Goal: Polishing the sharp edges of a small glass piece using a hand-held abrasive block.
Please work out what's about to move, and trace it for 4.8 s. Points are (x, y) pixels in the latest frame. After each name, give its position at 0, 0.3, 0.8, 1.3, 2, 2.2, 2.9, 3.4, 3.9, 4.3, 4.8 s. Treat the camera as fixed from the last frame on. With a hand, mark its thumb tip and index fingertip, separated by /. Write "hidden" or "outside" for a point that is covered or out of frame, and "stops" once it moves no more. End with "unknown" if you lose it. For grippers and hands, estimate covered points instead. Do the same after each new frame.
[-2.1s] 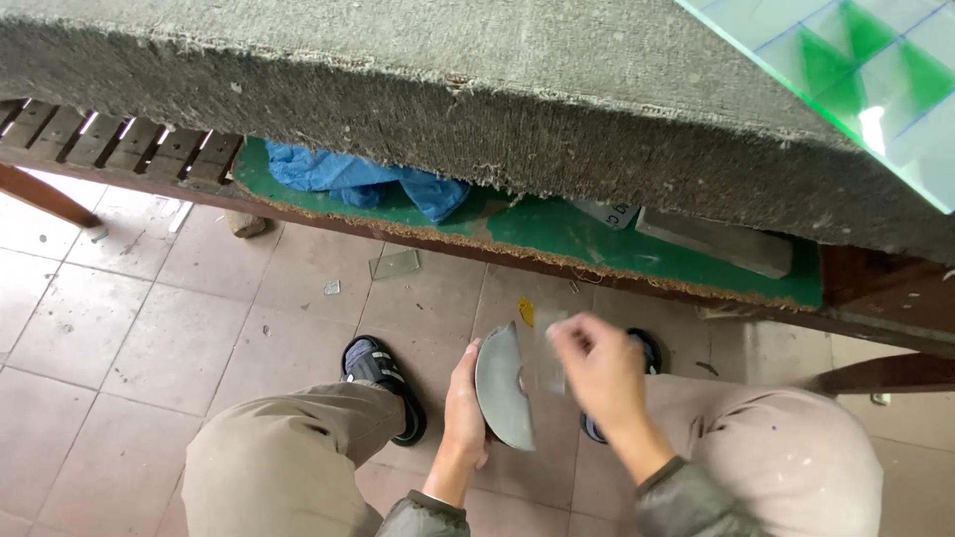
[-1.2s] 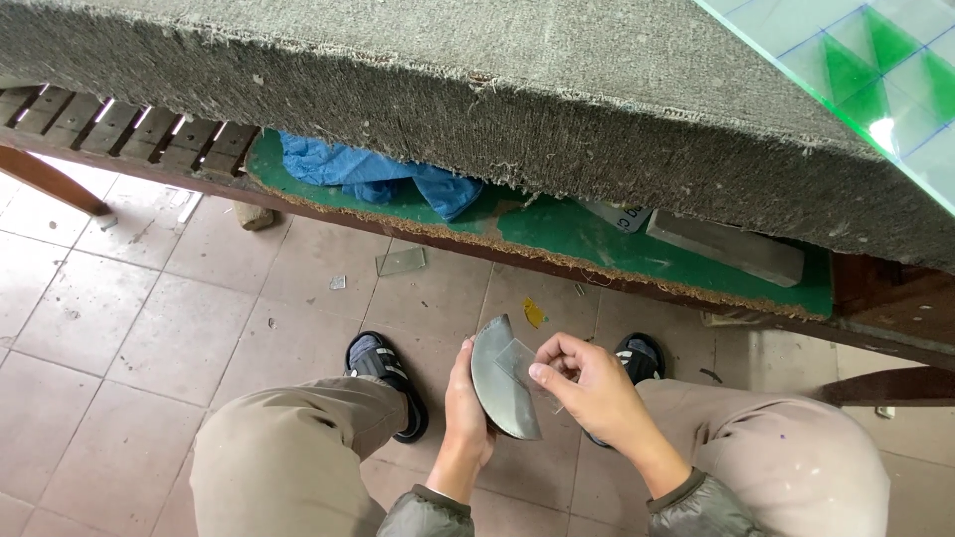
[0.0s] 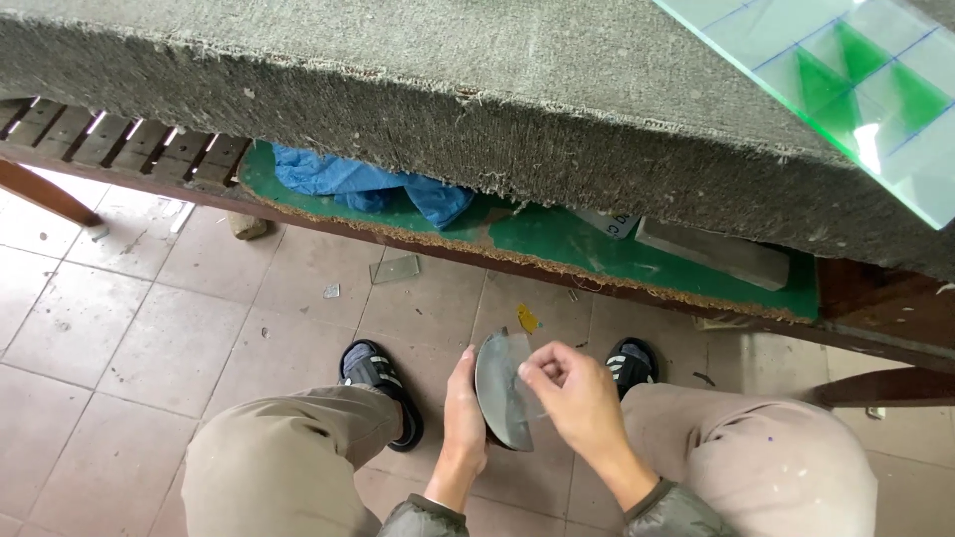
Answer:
small clear rectangular glass piece: (522, 377) (510, 399) (520, 384) (515, 387) (513, 392) (509, 395) (511, 385) (512, 387) (506, 396) (516, 389) (514, 397)
left hand: (466, 356)/(489, 339) (467, 359)/(476, 349) (466, 355)/(467, 344) stops
right hand: (523, 368)/(528, 379) (505, 387)/(511, 397) (520, 375)/(536, 392) (516, 379)/(525, 395) (511, 383)/(529, 404) (511, 388)/(529, 406) (513, 377)/(525, 397) (516, 382)/(524, 398) (513, 396)/(523, 411) (518, 379)/(528, 393) (526, 397)/(525, 403)

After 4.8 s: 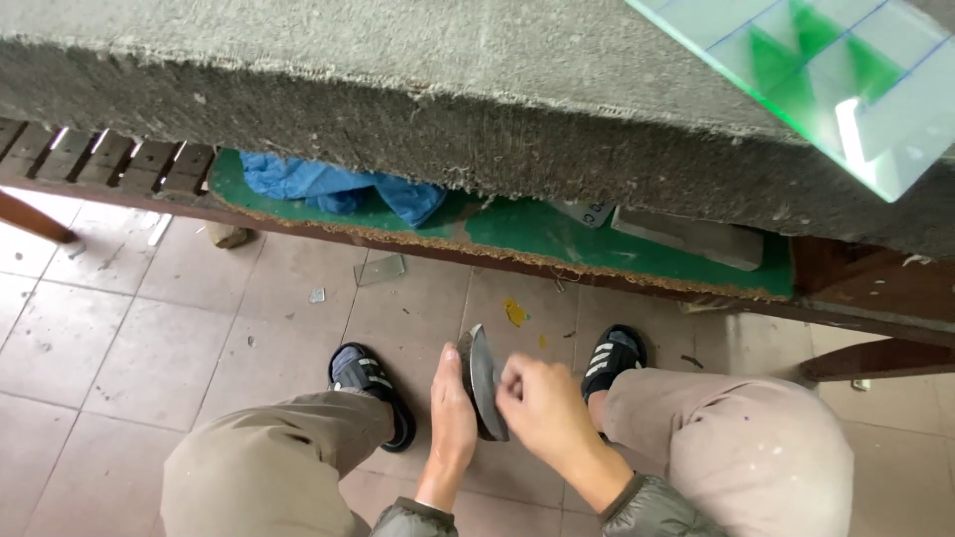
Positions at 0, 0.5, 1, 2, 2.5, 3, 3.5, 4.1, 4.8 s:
small clear rectangular glass piece: (497, 391) (495, 391) (498, 396) (492, 387) (489, 383) (499, 377) (499, 366) (531, 320) (494, 372)
left hand: (448, 356)/(448, 343) (449, 357)/(450, 343) (454, 357)/(453, 345) (448, 355)/(449, 344) (445, 355)/(445, 343) (438, 352)/(445, 337) (440, 352)/(477, 349) (445, 353)/(477, 351) (433, 354)/(471, 355)
right hand: (509, 390)/(508, 397) (505, 394)/(512, 407) (495, 390)/(516, 405) (491, 378)/(502, 394) (495, 375)/(505, 391) (505, 376)/(509, 383) (500, 378)/(505, 365) (539, 331)/(547, 325) (499, 381)/(508, 395)

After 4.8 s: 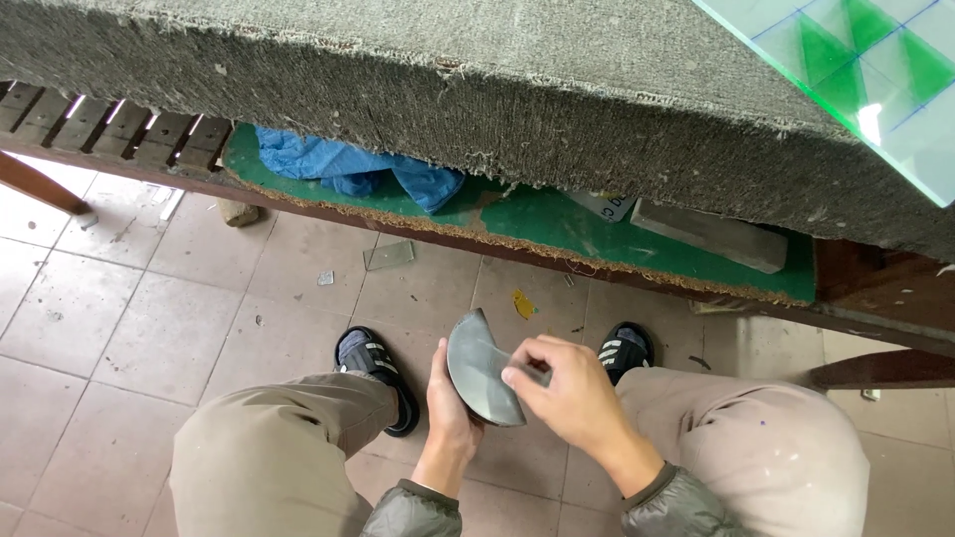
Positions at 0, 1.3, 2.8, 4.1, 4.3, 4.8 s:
left hand: (442, 342)/(480, 344) (457, 344)/(484, 340) (455, 342)/(483, 335) (455, 339)/(472, 361) stops

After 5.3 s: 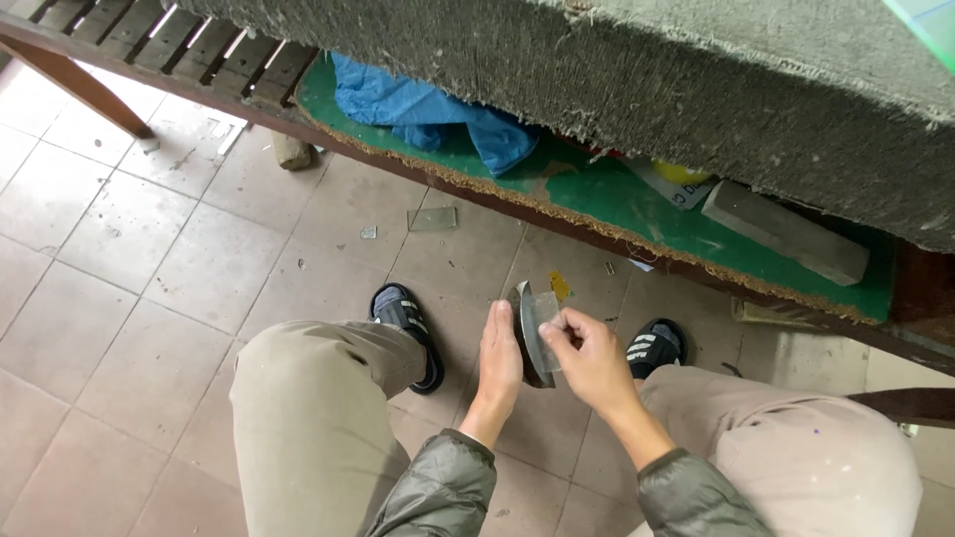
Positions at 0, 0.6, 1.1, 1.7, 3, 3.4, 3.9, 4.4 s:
gray half-round abrasive stone: (531, 336) (533, 336) (531, 333) (530, 334) (502, 272) (518, 266) (518, 262) (461, 232)
small clear rectangular glass piece: (549, 331) (557, 332) (552, 330) (550, 330) (538, 270) (547, 269) (547, 267) (622, 250)
left hand: (499, 303)/(517, 329) (503, 303)/(517, 330) (500, 301)/(518, 325) (500, 304)/(494, 301) (476, 229)/(472, 243) (494, 230)/(494, 241) (494, 226)/(492, 244) (431, 194)/(441, 226)
right hand: (544, 326)/(560, 351) (556, 327)/(572, 351) (550, 321)/(569, 350) (548, 323)/(557, 346) (540, 256)/(550, 278) (552, 260)/(553, 284) (549, 264)/(554, 283) (627, 238)/(616, 261)

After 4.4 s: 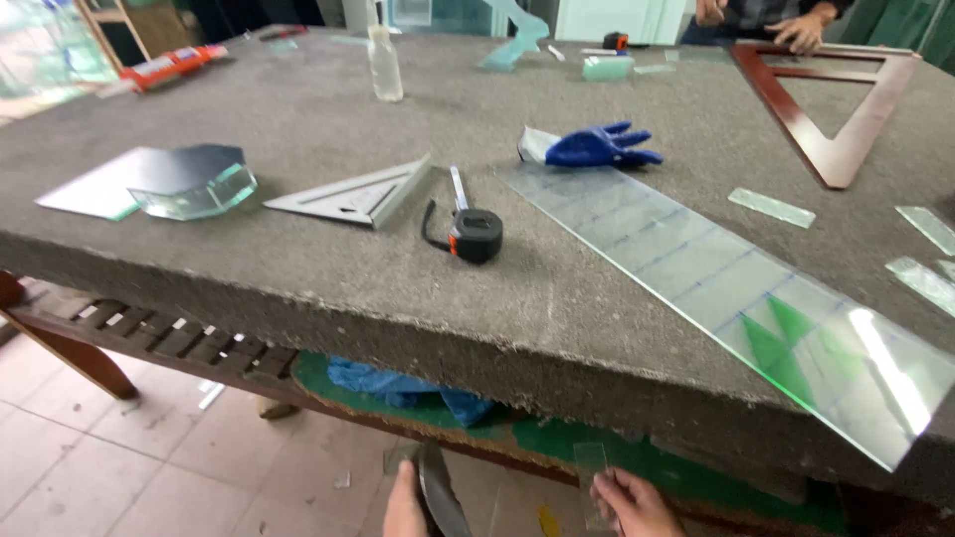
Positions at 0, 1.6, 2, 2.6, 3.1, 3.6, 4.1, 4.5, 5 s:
gray half-round abrasive stone: (439, 491) (471, 500) (490, 526) outside outside (502, 528) outside outside (494, 529)
small clear rectangular glass piece: (595, 485) hidden outside (529, 519) (525, 535) (536, 516) (530, 523) outside (583, 485)
left hand: (409, 458)/(419, 484) (439, 458)/(445, 464) (461, 482)/(481, 495) (472, 495)/(473, 489) (471, 498)/(471, 491) (476, 489)/(467, 484) (489, 497)/(486, 493) (486, 498)/(485, 502) (465, 486)/(485, 476)

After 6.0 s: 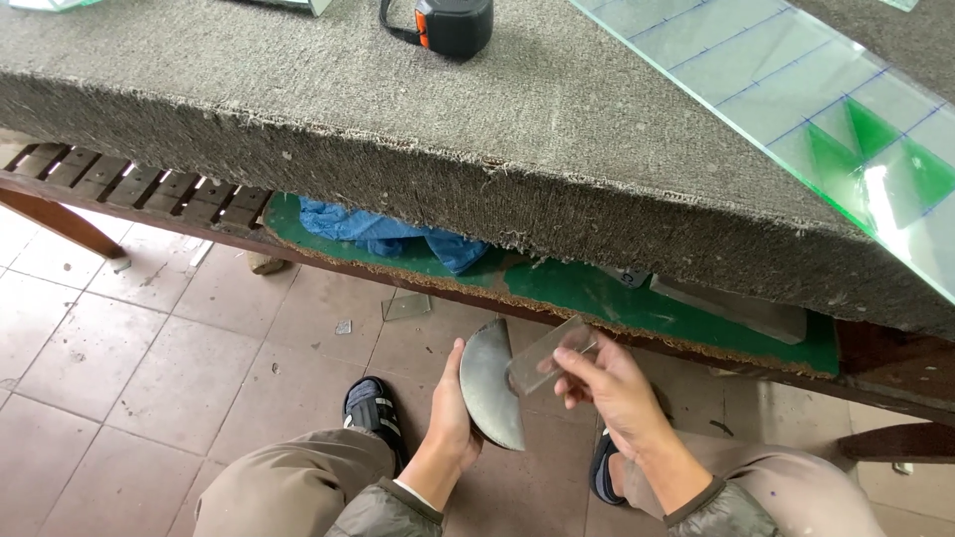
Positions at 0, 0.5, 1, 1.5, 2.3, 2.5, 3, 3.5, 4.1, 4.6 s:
gray half-round abrasive stone: (488, 386) (505, 404) (498, 403) (481, 390) (456, 370) (471, 380) (498, 395) (493, 394) (499, 388) (491, 386)
small clear rectangular glass piece: (549, 355) (547, 358) (540, 363) (534, 372) (523, 389) (557, 341) (518, 401) (520, 381) (507, 402) (550, 344)
left hand: (461, 341)/(504, 357) (486, 350)/(523, 364) (477, 352)/(511, 368) (458, 348)/(488, 363) (428, 335)/(466, 347) (446, 336)/(484, 351) (469, 346)/(498, 358) (464, 358)/(465, 349) (479, 350)/(495, 355) (466, 347)/(475, 346)
right hand: (553, 359)/(557, 353) (543, 356)/(549, 363) (536, 356)/(542, 359) (517, 407)/(512, 403) (524, 397)/(516, 395) (559, 361)/(563, 351) (514, 392)/(524, 412) (511, 387)/(521, 411) (513, 399)/(531, 424) (546, 353)/(541, 358)

